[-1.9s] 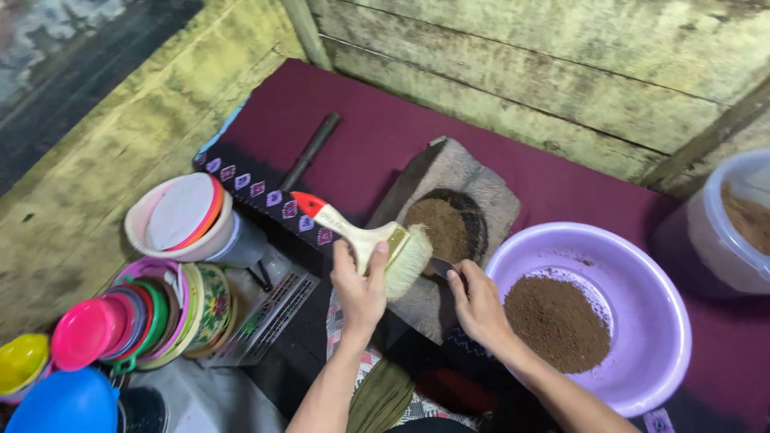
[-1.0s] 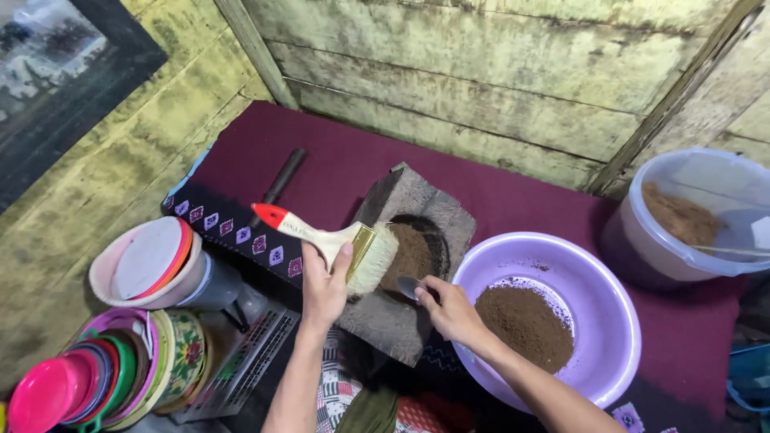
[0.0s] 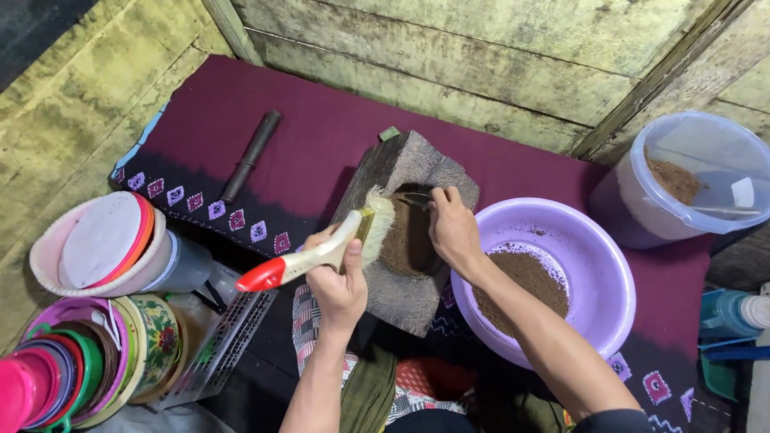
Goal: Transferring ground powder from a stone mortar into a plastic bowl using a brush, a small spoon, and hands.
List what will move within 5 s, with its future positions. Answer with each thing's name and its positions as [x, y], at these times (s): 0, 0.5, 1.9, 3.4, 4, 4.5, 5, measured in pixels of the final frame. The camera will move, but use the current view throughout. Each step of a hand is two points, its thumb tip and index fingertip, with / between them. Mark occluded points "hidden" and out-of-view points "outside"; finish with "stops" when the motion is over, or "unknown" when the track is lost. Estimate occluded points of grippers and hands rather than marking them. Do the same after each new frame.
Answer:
paintbrush with red-tipped handle: [331, 250] [303, 243] [323, 240] [306, 243] stops
small metal spoon: [423, 200] [419, 210] [405, 253] [397, 256] [396, 233] [397, 220] [396, 223]
left hand: [359, 238]/[339, 239] [335, 232]/[312, 234] [352, 235]/[327, 229] [349, 228]/[312, 236] stops
right hand: [433, 205]/[433, 203] [428, 212]/[426, 210] [409, 248]/[412, 252] [413, 252]/[400, 246] [402, 232]/[399, 226] [405, 218]/[405, 216] [408, 225]/[408, 224]

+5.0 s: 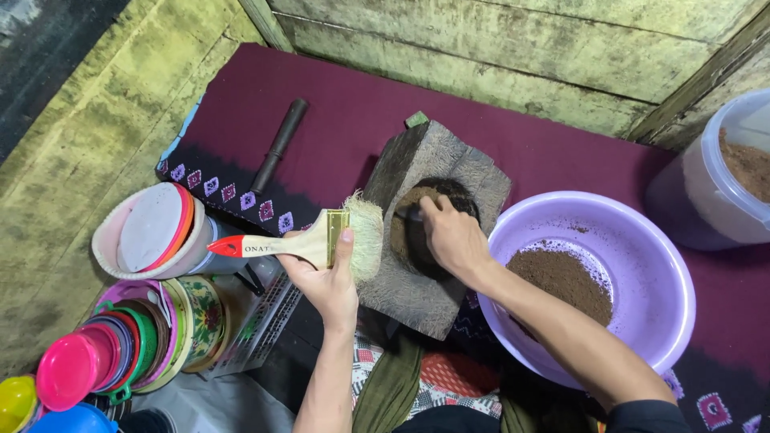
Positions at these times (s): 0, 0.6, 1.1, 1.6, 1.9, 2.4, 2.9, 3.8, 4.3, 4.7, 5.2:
paintbrush with red-tipped handle: [310, 244] [311, 243] [311, 242] [308, 243] [314, 242] [308, 240] [303, 242] [301, 244] [299, 244] [299, 245] [292, 245]
small metal spoon: [415, 213] [416, 208] [420, 223] [416, 238] [413, 219] [408, 211] [409, 212] [410, 243] [408, 239] [409, 208] [411, 232]
left hand: [352, 227]/[314, 235] [355, 226]/[315, 236] [355, 225]/[316, 235] [352, 226]/[312, 236] [359, 226]/[317, 232] [352, 226]/[312, 232] [344, 225]/[310, 234] [343, 224]/[309, 235] [340, 226]/[308, 237] [338, 225]/[303, 237] [332, 225]/[297, 236]
right hand: [428, 215]/[429, 214] [429, 207]/[431, 206] [432, 225]/[427, 224] [430, 235]/[425, 232] [421, 221]/[418, 214] [421, 213]/[418, 206] [422, 214]/[418, 209] [424, 239]/[417, 234] [418, 239]/[414, 231] [417, 209]/[419, 208] [427, 231]/[423, 228]

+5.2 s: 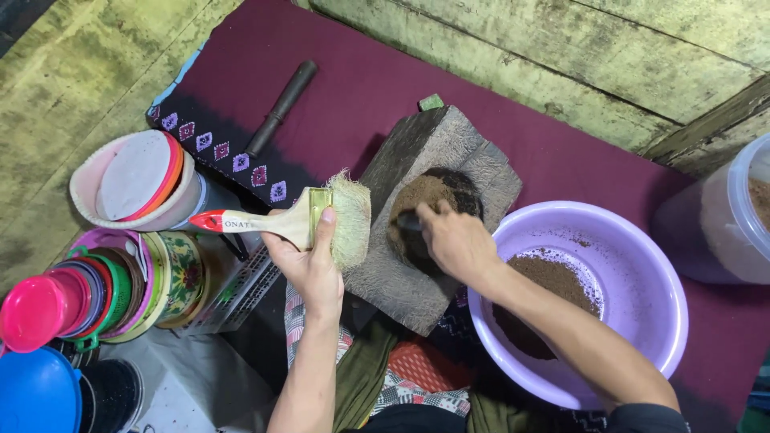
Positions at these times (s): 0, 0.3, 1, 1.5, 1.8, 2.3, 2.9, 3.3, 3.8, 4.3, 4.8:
small metal spoon: [415, 223] [409, 219] [417, 228] [410, 230] [420, 192] [425, 193] [427, 206] [422, 215] [418, 224] stops
right hand: [432, 225]/[428, 220] [422, 218]/[413, 209] [436, 230]/[432, 227] [420, 234]/[417, 226] [429, 196]/[434, 193] [435, 197]/[439, 194] [441, 214]/[439, 209] [440, 221]/[435, 216] [439, 229]/[434, 227] [437, 237]/[431, 233] [433, 232]/[428, 224]

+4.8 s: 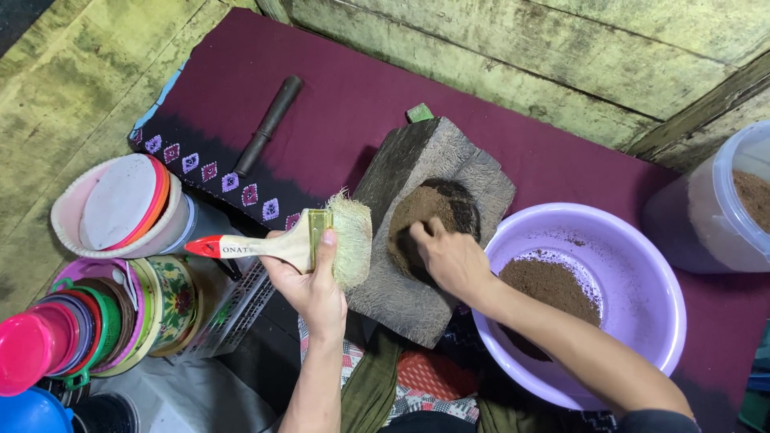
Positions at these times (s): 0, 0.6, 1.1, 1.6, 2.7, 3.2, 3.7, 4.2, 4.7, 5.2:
paintbrush with red-tipped handle: [292, 244] [292, 244] [295, 245] [299, 243] [302, 241] [309, 244] stops
small metal spoon: [414, 239] [409, 234] [410, 218] [423, 239] [422, 247] [418, 235] [415, 221] [413, 215] stops
left hand: [335, 228]/[295, 236] [334, 227]/[293, 233] [338, 229]/[298, 236] [341, 229]/[302, 234] [345, 229]/[300, 232] [349, 242]/[309, 234] [356, 244]/[312, 233] [362, 247]/[310, 234] [361, 233]/[302, 234] [364, 233]/[308, 233]
right hand: [428, 241]/[422, 234] [419, 233]/[412, 226] [415, 216]/[418, 218] [442, 241]/[429, 234] [439, 247]/[423, 242] [435, 235]/[427, 223] [437, 223]/[422, 202] [427, 214]/[423, 201] [424, 215]/[423, 211] [427, 217]/[422, 208]

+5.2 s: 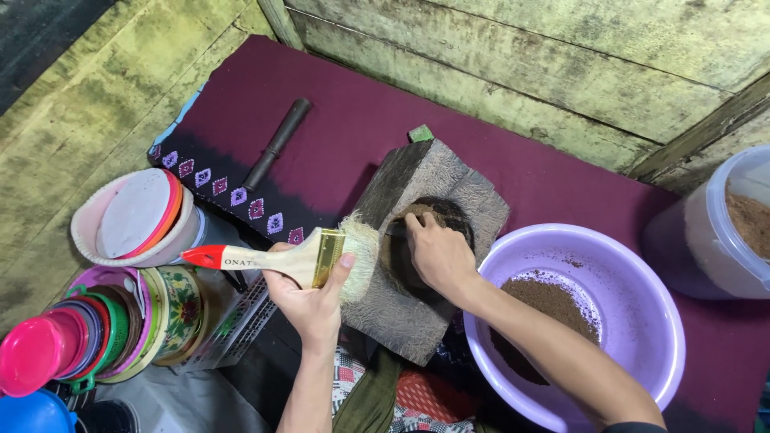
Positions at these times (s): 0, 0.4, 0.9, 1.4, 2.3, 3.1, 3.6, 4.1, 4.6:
small metal spoon: [405, 232] [407, 253] [409, 257] [405, 254] [421, 226] [432, 255] [428, 242] [420, 237] [419, 235]
right hand: [419, 237]/[415, 228] [427, 253]/[420, 247] [427, 259]/[413, 251] [425, 259]/[412, 253] [445, 233]/[437, 224] [453, 258]/[444, 239] [446, 250]/[440, 230] [450, 246]/[434, 225] [439, 238]/[437, 224]

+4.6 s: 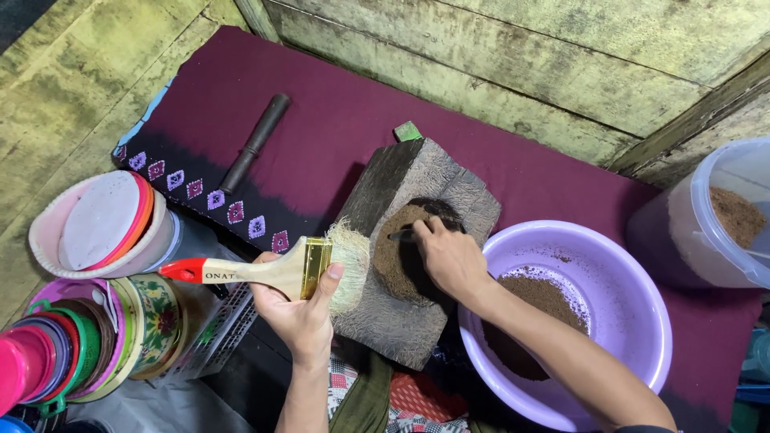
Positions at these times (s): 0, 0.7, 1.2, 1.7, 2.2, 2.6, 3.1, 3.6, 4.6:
paintbrush with red-tipped handle: [282, 272] [283, 272] [284, 271] [286, 271] [287, 270] [287, 270] [285, 269] [286, 272] [320, 312]
small metal spoon: [409, 236] [402, 233] [408, 222] [405, 235] [398, 256] [408, 223] [397, 253] [394, 257] [409, 270]
left hand: [335, 270]/[283, 259] [336, 272]/[283, 256] [336, 271]/[285, 258] [336, 271]/[284, 257] [338, 270]/[286, 256] [338, 269]/[285, 257] [337, 271]/[284, 256] [338, 272]/[286, 258] [403, 330]/[381, 306]
right hand: [429, 238]/[427, 224] [415, 234]/[422, 225] [415, 223]/[420, 211] [420, 234]/[422, 228] [416, 255]/[414, 239] [420, 223]/[424, 223] [418, 253]/[414, 236] [413, 265]/[409, 246] [429, 281]/[423, 258]

